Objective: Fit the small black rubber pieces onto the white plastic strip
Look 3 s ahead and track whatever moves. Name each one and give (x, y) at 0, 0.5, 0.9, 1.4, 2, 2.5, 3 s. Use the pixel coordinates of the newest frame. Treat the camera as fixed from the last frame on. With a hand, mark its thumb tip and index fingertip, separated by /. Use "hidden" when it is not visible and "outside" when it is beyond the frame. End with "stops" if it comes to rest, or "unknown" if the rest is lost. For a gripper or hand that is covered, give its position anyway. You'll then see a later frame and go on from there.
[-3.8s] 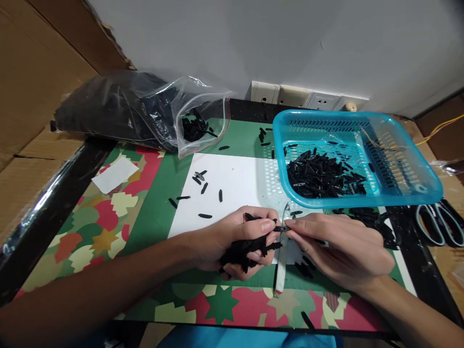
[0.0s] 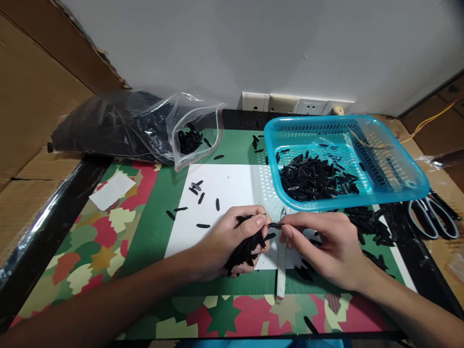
bunch of small black rubber pieces: (245, 246) (246, 247) (246, 249) (249, 252) (251, 256) (250, 260) (253, 265)
small black rubber piece: (275, 225) (274, 225) (274, 230) (277, 236) (278, 238) (280, 249) (282, 255)
left hand: (269, 215)/(263, 237) (271, 215)/(263, 238) (272, 219)/(266, 241) (279, 229)/(269, 247) (285, 239)/(272, 256) (289, 250)/(271, 267) (288, 260)/(269, 277)
right hand: (285, 230)/(280, 236) (285, 231)/(281, 239) (283, 239)/(278, 244) (280, 245)/(289, 262) (283, 236)/(288, 250) (282, 246)/(293, 265) (291, 265)/(300, 275)

